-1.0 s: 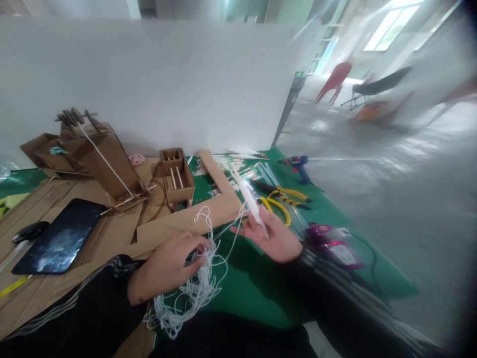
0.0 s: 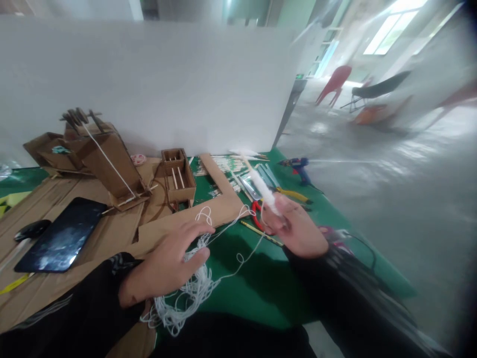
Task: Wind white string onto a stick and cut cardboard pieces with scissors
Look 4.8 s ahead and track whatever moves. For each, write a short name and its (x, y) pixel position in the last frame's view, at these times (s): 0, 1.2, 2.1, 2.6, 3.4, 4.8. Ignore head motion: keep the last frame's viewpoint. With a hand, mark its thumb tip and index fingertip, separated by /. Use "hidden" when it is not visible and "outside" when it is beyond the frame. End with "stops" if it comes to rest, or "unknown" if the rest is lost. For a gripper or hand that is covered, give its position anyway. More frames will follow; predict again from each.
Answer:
wooden stick wound with white string: (264, 191) (197, 235) (196, 221) (196, 224) (200, 223) (202, 222)
tangled bundle of white string: (186, 292) (183, 292) (187, 286) (193, 273) (193, 270) (188, 268)
left hand: (205, 249)/(214, 232) (210, 212)/(213, 248) (199, 223)/(205, 216) (200, 225)/(205, 221) (198, 223)/(203, 220) (196, 221)/(199, 217)
right hand: (277, 197)/(279, 216) (239, 217)/(233, 221) (231, 225)/(231, 233) (233, 225)/(232, 230) (235, 222)/(236, 233) (237, 220)/(236, 229)

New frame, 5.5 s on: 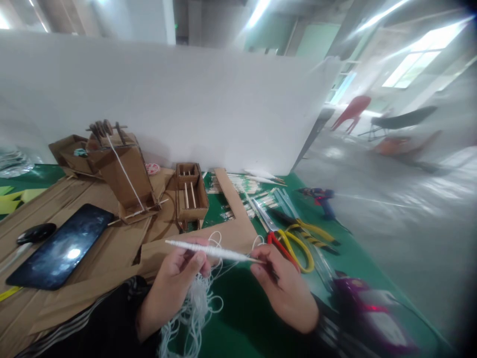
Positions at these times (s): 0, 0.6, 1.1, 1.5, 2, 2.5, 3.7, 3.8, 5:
tangled bundle of white string: (193, 310) (196, 311) (198, 302) (198, 301) (199, 300) (198, 300) (198, 296) (199, 295) (197, 289)
left hand: (205, 250)/(209, 246) (201, 249)/(203, 242) (197, 249)/(200, 243) (196, 249)/(199, 244) (195, 248)/(199, 243) (194, 246)/(197, 243) (193, 245)/(195, 241) stops
right hand: (254, 261)/(252, 264) (258, 259)/(255, 264) (259, 261)/(257, 273) (258, 260)/(255, 268) (262, 259)/(259, 267) (260, 257)/(257, 261) (263, 256)/(259, 263) (262, 257)/(258, 258) (262, 257)/(257, 268)

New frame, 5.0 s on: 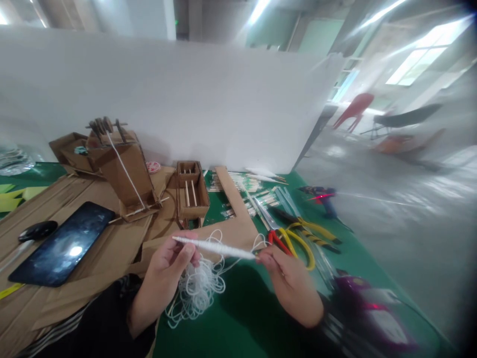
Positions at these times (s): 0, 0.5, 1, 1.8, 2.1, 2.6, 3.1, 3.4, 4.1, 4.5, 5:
wooden stick wound with white string: (220, 249) (219, 248) (216, 249) (214, 249) (212, 250) (212, 252) (209, 253) (208, 253) (206, 254) stops
tangled bundle of white string: (198, 286) (198, 285) (199, 284) (203, 281) (212, 274) (216, 269) (217, 269) (217, 269) (219, 271) (219, 271) (219, 274)
left hand: (192, 242)/(195, 237) (192, 243)/(194, 237) (192, 245)/(195, 238) (193, 245)/(196, 238) (195, 248)/(198, 240) (198, 250)/(202, 241) (200, 253)/(205, 244) (201, 253)/(205, 245) (204, 257)/(208, 248) (206, 258)/(210, 250) (207, 260)/(210, 250)
right hand: (263, 255)/(258, 266) (262, 256)/(257, 254) (259, 258)/(255, 267) (257, 260)/(253, 262) (257, 261)/(252, 268) (253, 263)/(252, 264) (253, 264)/(251, 274) (253, 266)/(251, 270) (252, 266)/(249, 271) (252, 266)/(249, 276) (246, 269)/(244, 269)

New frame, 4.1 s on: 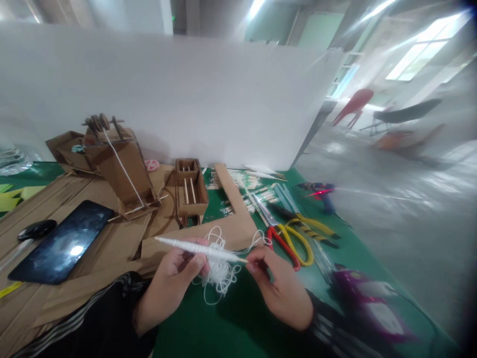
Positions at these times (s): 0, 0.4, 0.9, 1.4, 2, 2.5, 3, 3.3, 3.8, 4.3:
wooden stick wound with white string: (205, 251) (205, 253) (202, 253) (201, 254) (199, 253) (199, 254) (198, 254) (197, 254) stops
left hand: (203, 253)/(206, 245) (205, 254)/(209, 247) (206, 256)/(209, 247) (208, 257)/(210, 249) (209, 257)/(211, 251) (210, 258)/(212, 252) (209, 258)/(212, 252) (210, 260)/(213, 252) (211, 262)/(214, 255) (213, 265)/(214, 256)
right hand: (250, 261)/(247, 267) (251, 262)/(248, 271) (245, 264)/(242, 265) (245, 265)/(243, 274) (242, 268)/(241, 269) (243, 265)/(241, 274) (241, 268)/(238, 271) (241, 267)/(237, 275) (237, 268)/(235, 269) (238, 268)/(236, 280)

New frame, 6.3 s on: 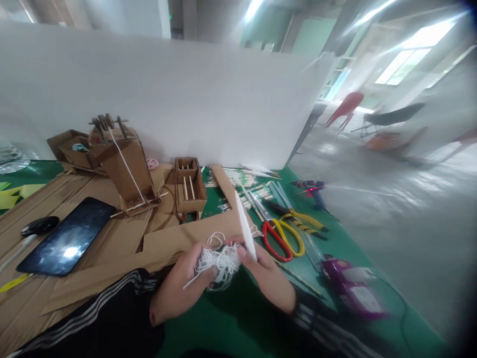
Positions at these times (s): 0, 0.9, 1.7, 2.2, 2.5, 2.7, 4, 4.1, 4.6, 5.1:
wooden stick wound with white string: (247, 232) (275, 220) (300, 215) (309, 213) (301, 212) (277, 214) (277, 220) (274, 217) (240, 238) (241, 235)
tangled bundle of white string: (218, 263) (216, 260) (235, 268) (238, 271) (223, 282) (212, 276) (224, 241) (226, 241) (216, 245) (205, 247)
thin bare wooden stick: (192, 280) (165, 284) (211, 308) hidden hidden hidden (180, 281) (182, 276) hidden hidden
left hand: (214, 266)/(217, 257) (201, 265)/(203, 270) (224, 304)/(229, 272) (212, 286)/(220, 303) (211, 275)/(206, 282) (206, 257)/(214, 261) (182, 230)/(182, 222) (186, 235)/(181, 219) (223, 275)/(222, 264) (193, 238)/(186, 243)
right hand: (238, 246)/(228, 244) (263, 224)/(256, 233) (283, 215)/(281, 222) (295, 213)/(289, 220) (285, 215)/(281, 222) (266, 225)/(260, 233) (266, 227)/(265, 233) (262, 229)/(260, 235) (236, 254)/(228, 262) (238, 249)/(235, 256)

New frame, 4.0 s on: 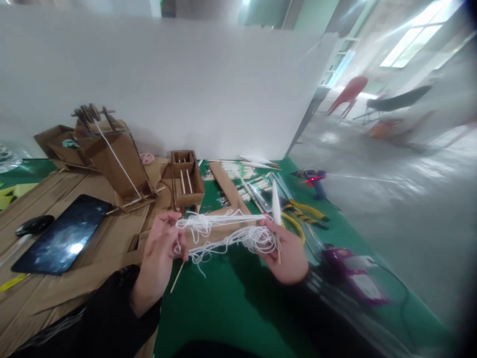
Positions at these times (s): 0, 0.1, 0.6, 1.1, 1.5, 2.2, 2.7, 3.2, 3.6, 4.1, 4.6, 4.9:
wooden stick wound with white string: (277, 211) (274, 209) (239, 231) (240, 228) (237, 231) (222, 256) (228, 256) (232, 243) (244, 230) (239, 230) (233, 240) (227, 245)
tangled bundle of white string: (222, 235) (224, 235) (214, 239) (202, 241) (205, 244) (209, 239) (208, 239) (210, 246) (213, 253) (210, 255) (210, 251) (210, 249)
thin bare wooden stick: (178, 275) (180, 270) hidden hidden hidden hidden hidden (181, 266) hidden hidden hidden hidden
left hand: (178, 225)/(178, 217) (183, 229)/(177, 213) (222, 268)/(221, 257) (190, 232)/(183, 237) (192, 239)/(190, 228) (212, 280)/(214, 280) (222, 274)/(215, 279) (217, 304)/(221, 289) (223, 272)/(212, 280) (211, 260)/(198, 279) (224, 274)/(223, 268) (220, 272)/(215, 274)
right hand: (265, 219)/(264, 225) (261, 221)/(259, 227) (235, 248)/(226, 255) (237, 242)/(234, 249) (233, 252)/(235, 262) (223, 276)/(228, 279) (234, 279)/(235, 278) (237, 268)/(240, 269) (239, 259)/(245, 260) (234, 259)/(237, 261) (224, 272)/(227, 270) (222, 281)/(230, 268)

